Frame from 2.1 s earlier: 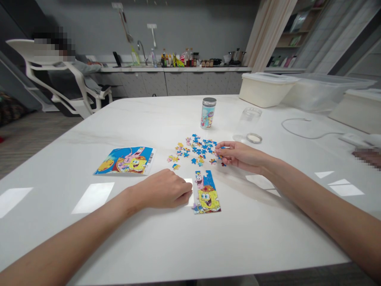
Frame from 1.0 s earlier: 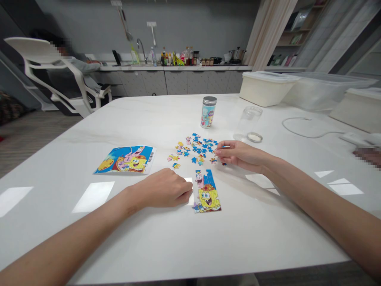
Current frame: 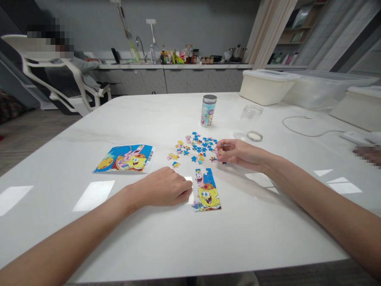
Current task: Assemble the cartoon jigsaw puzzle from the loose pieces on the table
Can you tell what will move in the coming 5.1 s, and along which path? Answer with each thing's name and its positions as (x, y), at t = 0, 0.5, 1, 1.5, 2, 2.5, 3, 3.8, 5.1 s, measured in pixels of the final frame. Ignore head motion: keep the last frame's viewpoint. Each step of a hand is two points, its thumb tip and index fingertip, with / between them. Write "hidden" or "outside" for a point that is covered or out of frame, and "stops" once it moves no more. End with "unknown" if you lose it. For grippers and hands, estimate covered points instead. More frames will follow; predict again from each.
blue edge puzzle piece: hidden hidden hidden hidden hidden hidden hidden (230, 145) (212, 166)
left hand: (187, 188)/(177, 194) (188, 188)/(177, 194) (189, 188)/(177, 195) (188, 188)/(177, 193) (187, 188)/(177, 194) (187, 188)/(176, 195) (186, 187)/(176, 195) (188, 187)/(177, 194) (190, 188)/(197, 182)
right hand: (217, 159)/(217, 149) (214, 151)/(215, 149) (215, 152)/(217, 148) (216, 153)/(217, 149) (213, 159)/(213, 156) (226, 146)/(220, 148) (233, 143)/(228, 143) (238, 145)/(229, 146) (218, 165)/(213, 167)

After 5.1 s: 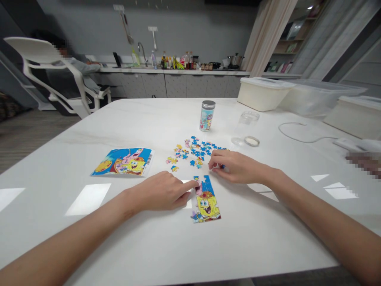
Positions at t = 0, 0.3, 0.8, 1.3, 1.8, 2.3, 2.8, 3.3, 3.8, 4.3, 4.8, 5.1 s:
blue edge puzzle piece: (210, 170) (207, 177) (207, 180) stops
left hand: (188, 192)/(195, 187) (187, 192)/(195, 181) (187, 192)/(192, 185) (184, 184)/(187, 175) (169, 167)/(164, 172) (170, 170)/(169, 171) (176, 171)/(174, 169) stops
right hand: (217, 169)/(212, 172) (213, 178)/(210, 179) (214, 181)/(209, 181) (214, 166)/(211, 167) (225, 164)/(222, 164) (216, 164)/(214, 163) (226, 162)/(213, 161) (221, 159)/(213, 161) (219, 163)/(215, 161) (220, 159)/(213, 160) (219, 160)/(215, 162) (219, 157)/(214, 160)

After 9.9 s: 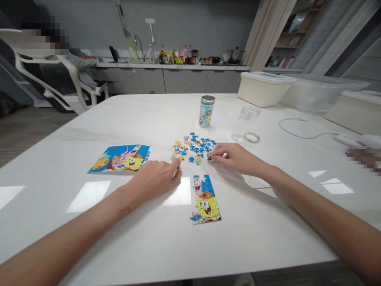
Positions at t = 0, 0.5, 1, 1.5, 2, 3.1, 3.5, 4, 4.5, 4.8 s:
right hand: (214, 157)/(210, 162) (216, 161)/(212, 162) (217, 161)/(210, 161) (216, 160)/(210, 160) (221, 152)/(215, 153) (218, 146)/(211, 141) (217, 144)/(211, 143) (219, 147)/(213, 146) (220, 150)/(211, 146) (219, 150)/(216, 150)

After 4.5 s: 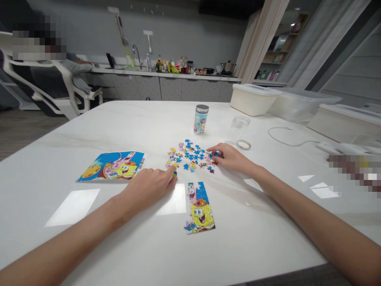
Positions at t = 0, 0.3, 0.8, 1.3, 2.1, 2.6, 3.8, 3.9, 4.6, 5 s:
pink and blue puzzle piece: (213, 156) (213, 158) (204, 163) (201, 170) (200, 177) (197, 183) stops
left hand: (173, 177)/(170, 173) (173, 177)/(170, 173) (181, 183)/(176, 181) (183, 195)/(184, 192) (183, 197)/(185, 193) (183, 196)/(184, 193) (183, 198)/(186, 193) (183, 198)/(186, 193) (184, 198)/(185, 193) (186, 199)/(187, 190)
right hand: (214, 157)/(206, 153) (214, 157)/(210, 157) (204, 163)/(204, 163) (203, 173)/(198, 169) (201, 177)/(196, 176) (199, 182)/(196, 184) (198, 185)/(196, 185) (198, 185)/(197, 185) (195, 182)/(197, 183) (200, 176)/(199, 178)

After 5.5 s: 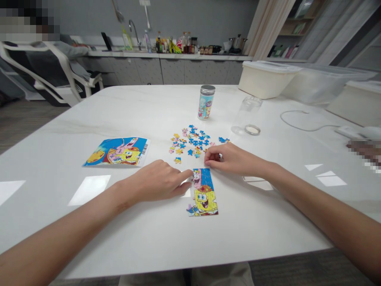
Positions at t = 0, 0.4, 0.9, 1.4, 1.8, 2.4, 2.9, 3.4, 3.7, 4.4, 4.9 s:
left hand: (189, 182)/(185, 178) (190, 196)/(191, 180) (190, 210)/(195, 180) (191, 218)/(192, 189) (188, 214)/(189, 203) (189, 212)/(190, 202) (186, 186)/(190, 179) stops
right hand: (208, 163)/(208, 167) (210, 156)/(209, 160) (210, 156)/(209, 160) (212, 154)/(210, 158) (214, 153)/(212, 156) (214, 151)/(213, 155) (218, 153)/(216, 153) (231, 140)/(227, 140) (227, 143)/(225, 141) (226, 142)/(222, 142) (223, 143)/(221, 142)

